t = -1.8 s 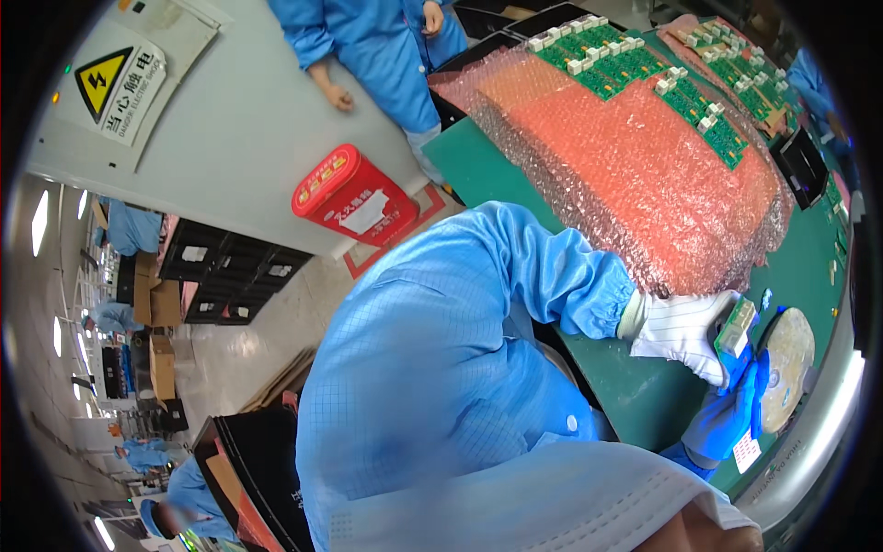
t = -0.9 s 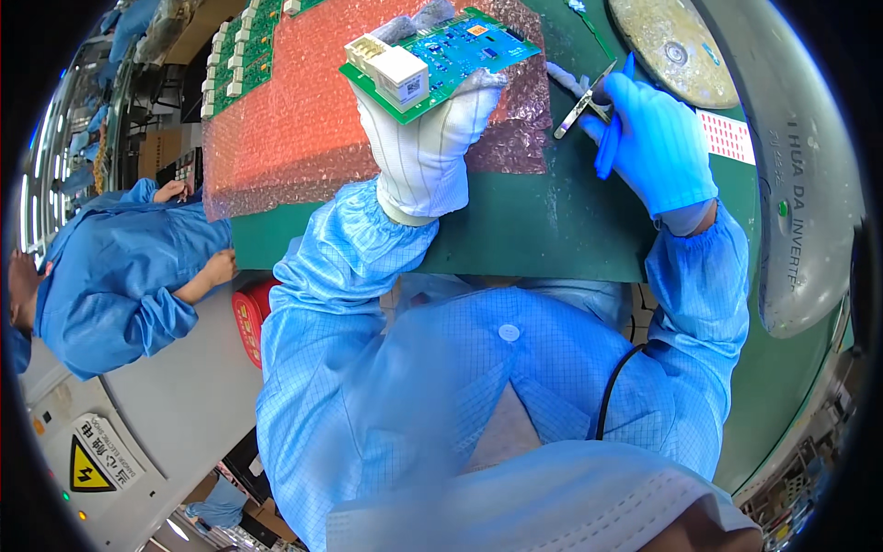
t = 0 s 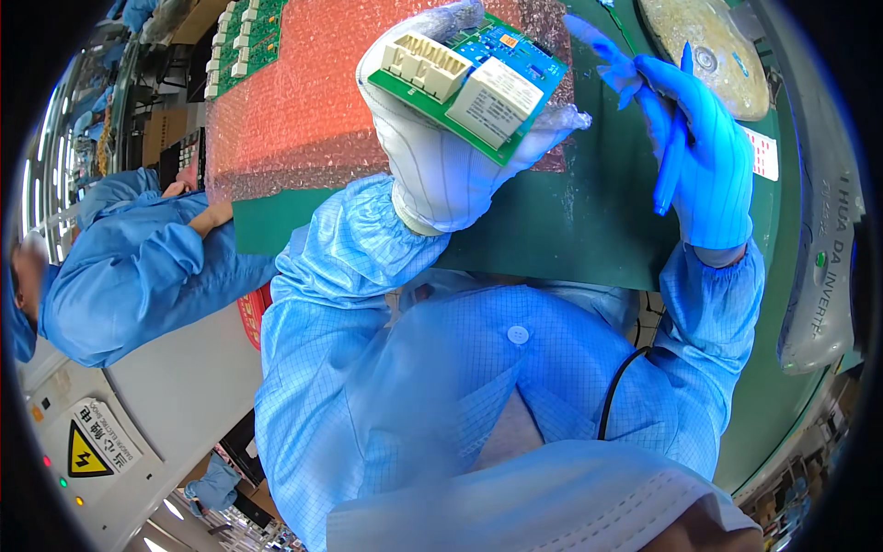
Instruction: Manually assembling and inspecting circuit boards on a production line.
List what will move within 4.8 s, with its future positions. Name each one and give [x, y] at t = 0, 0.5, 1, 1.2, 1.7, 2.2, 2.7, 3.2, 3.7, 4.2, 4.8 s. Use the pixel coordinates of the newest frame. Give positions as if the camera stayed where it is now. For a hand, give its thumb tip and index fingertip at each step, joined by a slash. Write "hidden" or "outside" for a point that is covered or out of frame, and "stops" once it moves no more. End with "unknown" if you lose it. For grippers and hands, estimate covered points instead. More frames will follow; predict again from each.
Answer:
green circuit board with white connector and relay: [472, 83] [499, 118] [486, 24] [539, 79] [548, 101] [524, 92] [524, 102] [528, 123] [546, 124] [521, 111] [516, 124]
blue pen: [676, 135] [687, 114] [706, 108] [701, 178] [681, 156] [710, 194] [701, 174] [717, 184] [710, 178] [690, 169] [713, 180]
stick swab with blue wrapped tip: [607, 58] [636, 37] [668, 31] [671, 55] [614, 56] [666, 62] [631, 72] [657, 71] [633, 86] [616, 79] [631, 81]
left hand: [550, 122]/[478, 15] [557, 144]/[497, 50] [521, 60]/outside [611, 118]/outside [597, 142]/[587, 40] [581, 114]/[511, 13] [589, 139]/[583, 69] [595, 139]/[599, 84] [583, 125]/[584, 76] [573, 120]/[576, 76] [570, 124]/[521, 70]
right hand: [641, 97]/[644, 68] [663, 78]/[674, 60] [697, 79]/[690, 44] [749, 99]/[712, 55] [675, 115]/[679, 78] [675, 126]/[686, 81] [667, 127]/[678, 85] [678, 135]/[684, 81] [656, 137]/[661, 99] [635, 136]/[641, 102] [660, 128]/[640, 98]

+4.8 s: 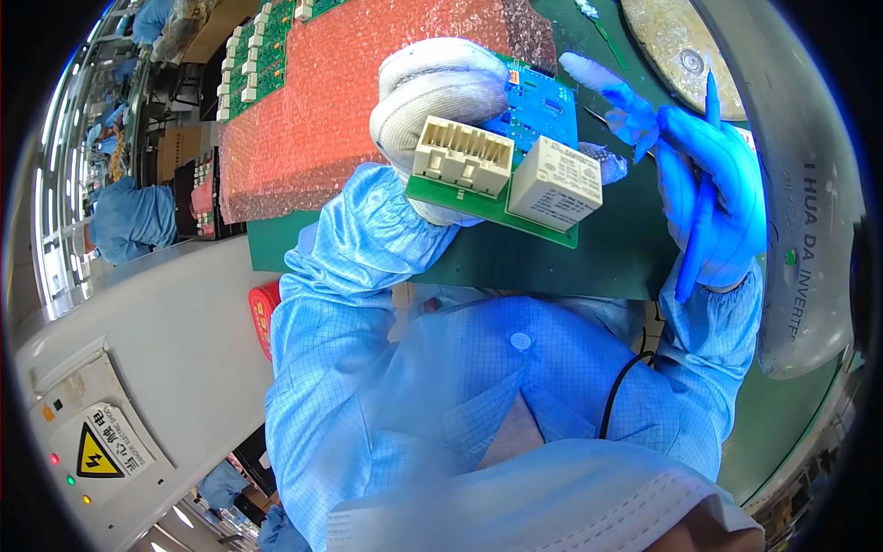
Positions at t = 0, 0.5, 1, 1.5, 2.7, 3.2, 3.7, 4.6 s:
green circuit board with white connector and relay: [508, 149] [542, 144] [531, 162] [514, 160] [508, 34] [635, 146] hidden hidden
blue pen: [705, 193] [679, 189] [683, 197] [684, 162] [653, 129] hidden hidden [618, 137]
stick swab with blue wrapped tip: [615, 99] [589, 97] [591, 110] [615, 74] [611, 73] [606, 73] stops
left hand: [562, 145]/[507, 96] [567, 145]/[529, 96] [545, 144]/[517, 106] [515, 153]/[503, 107] [432, 3]/outside [646, 205]/[642, 79] [562, 263]/[574, 174] outside
right hand: [650, 143]/[627, 115] [627, 142]/[634, 112] [638, 154]/[637, 124] [656, 135]/[652, 98] [620, 102]/[621, 81] [688, 97]/[663, 75] [843, 209]/[846, 201] [585, 145]/[603, 121]

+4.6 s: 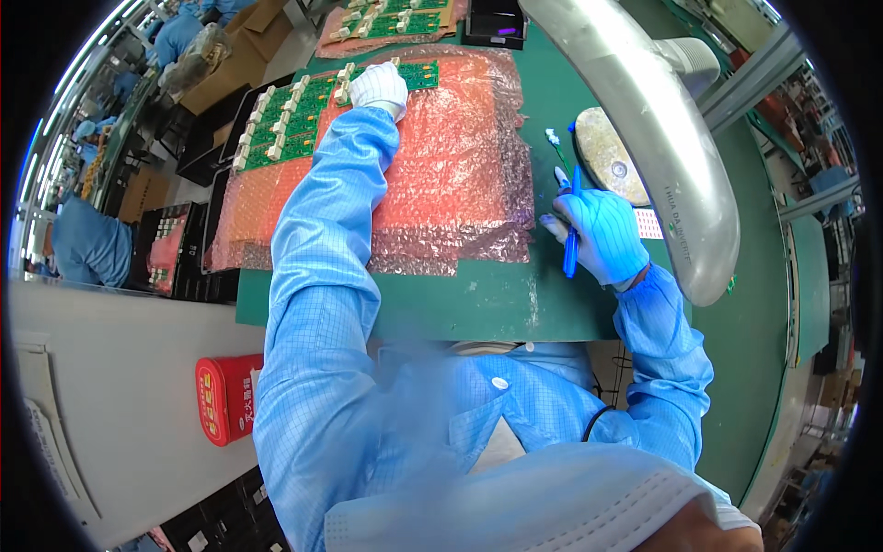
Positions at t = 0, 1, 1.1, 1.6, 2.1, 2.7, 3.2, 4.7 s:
green circuit board with white connector and relay: hidden [531, 204] [527, 196] [549, 187] [547, 202] [535, 192] [537, 193] [524, 215]
blue pen: [573, 221] [601, 211] [595, 204] [614, 190] [631, 204] [617, 212] [619, 213] [560, 218]
left hand: [392, 74]/[388, 77] [503, 204]/[468, 187] [504, 196]/[467, 182] [478, 145]/[455, 117] [504, 183]/[527, 192] [485, 173]/[519, 186] [484, 172]/[519, 188] [521, 227]/[522, 193]
right hand: [551, 228]/[563, 210] [563, 199]/[574, 187] [558, 192]/[566, 179] [574, 182]/[574, 166] [607, 180]/[587, 171] [590, 199]/[583, 181] [591, 199]/[585, 180] [535, 218]/[542, 195]

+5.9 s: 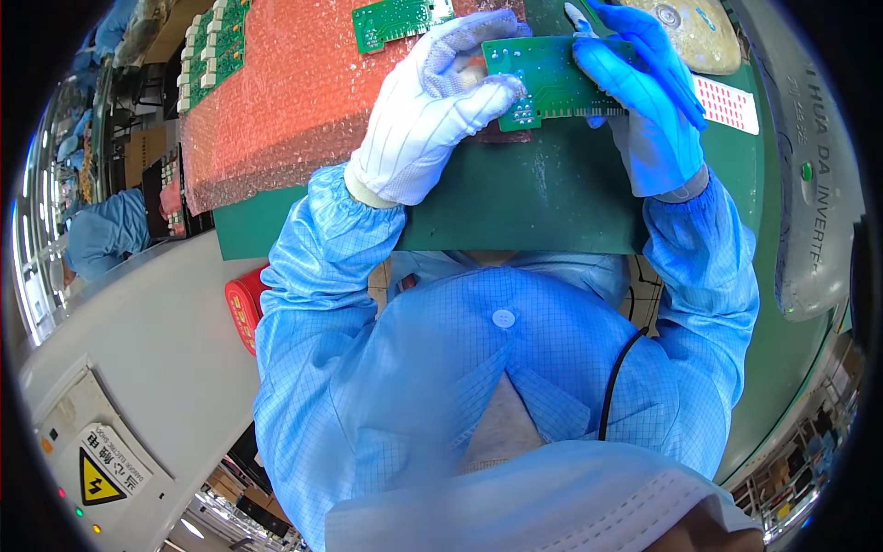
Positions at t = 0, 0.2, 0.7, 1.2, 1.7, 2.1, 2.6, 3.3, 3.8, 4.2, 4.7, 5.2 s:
green circuit board with white connector and relay: [555, 80] [571, 68] [563, 65] [558, 57] [562, 71] [567, 72] [518, 28] [538, 36] [538, 34] [536, 34] [511, 56] [532, 78]
blue pen: [660, 66] [673, 73] [663, 65] [696, 64] [672, 75] [695, 76] [700, 72] [678, 71] [679, 78] [672, 74] [691, 115] [638, 133]
left hand: [502, 86]/[493, 28] [522, 67]/[512, 23] [513, 71]/[498, 22] unknown
right hand: [580, 57]/[589, 27] [595, 49]/[605, 27] [604, 44]/[604, 33] [672, 20]/[631, 16] [587, 46]/[599, 26] [621, 60]/[607, 25] [666, 32]/[649, 11] [639, 55]/[646, 16] [630, 71]/[613, 45] [629, 71]/[610, 37] [707, 98]/[658, 40] [605, 113]/[589, 96]

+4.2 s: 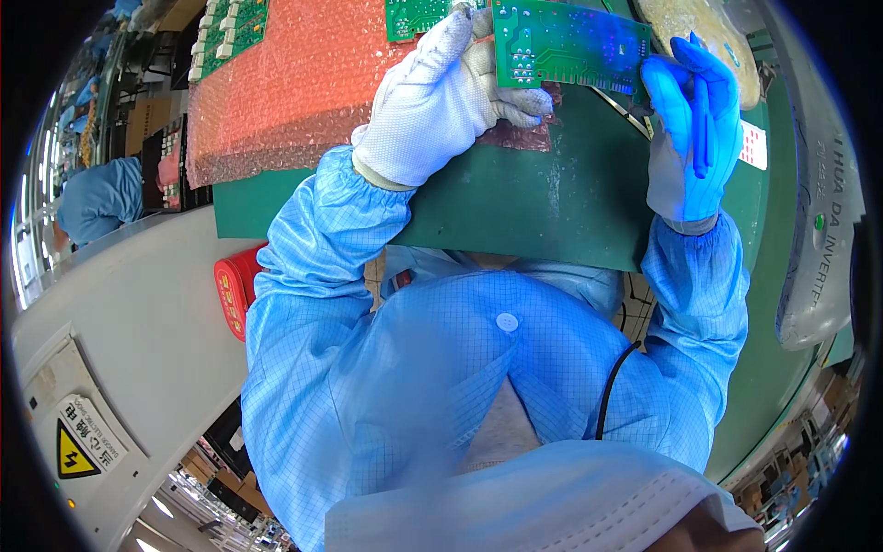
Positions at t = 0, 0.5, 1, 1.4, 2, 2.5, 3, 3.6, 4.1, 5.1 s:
green circuit board with white connector and relay: [570, 47] [542, 65] [560, 89] [540, 86] [543, 98] [553, 69] [558, 54] [455, 22] [448, 22] [444, 20]
blue pen: [700, 106] [721, 152] [671, 161] [691, 102] [669, 96] [691, 101] [700, 106] [554, 150] stops
stick swab with blue wrapped tip: [612, 44] [612, 44] [612, 44] [612, 44] [612, 44] [612, 44] [612, 44] [612, 44] [615, 54] [629, 38]
left hand: [440, 9]/[516, 14] [521, 85]/[523, 27] [539, 110]/[561, 60] [536, 108]/[552, 52] [540, 151]/[506, 100] [511, 90]/outside [540, 114]/outside [510, 61]/outside [486, 83]/outside [451, 41]/outside
right hand: [651, 94]/[639, 61] [727, 132]/[686, 70] [629, 134]/[614, 114] [662, 58]/[646, 36] [640, 73]/[609, 46] [660, 85]/[644, 46] [664, 85]/[652, 42] [587, 106]/[563, 65] [638, 97]/[653, 100] [637, 73]/[635, 78]

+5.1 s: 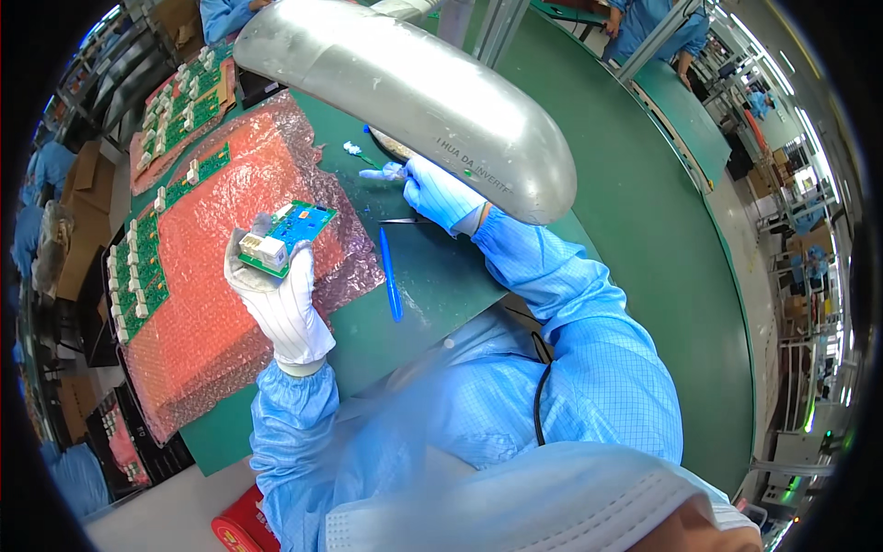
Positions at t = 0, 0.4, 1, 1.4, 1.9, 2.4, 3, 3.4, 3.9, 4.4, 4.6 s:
left hand: [297, 247]/[241, 230] [296, 250]/[240, 230] [284, 250]/[250, 223] [282, 250]/[255, 220] [279, 250]/[254, 220] [282, 251]/[262, 220] [288, 251]/[270, 219] [285, 247]/[275, 217] stops
right hand: [407, 188]/[410, 191] [413, 176]/[412, 175] [410, 179]/[409, 177] [409, 176]/[409, 175] [403, 177]/[396, 177] [411, 155]/[397, 153] [406, 175]/[393, 167] [409, 179]/[398, 170] [401, 183]/[391, 178] [409, 177]/[404, 169] [406, 179]/[400, 172]

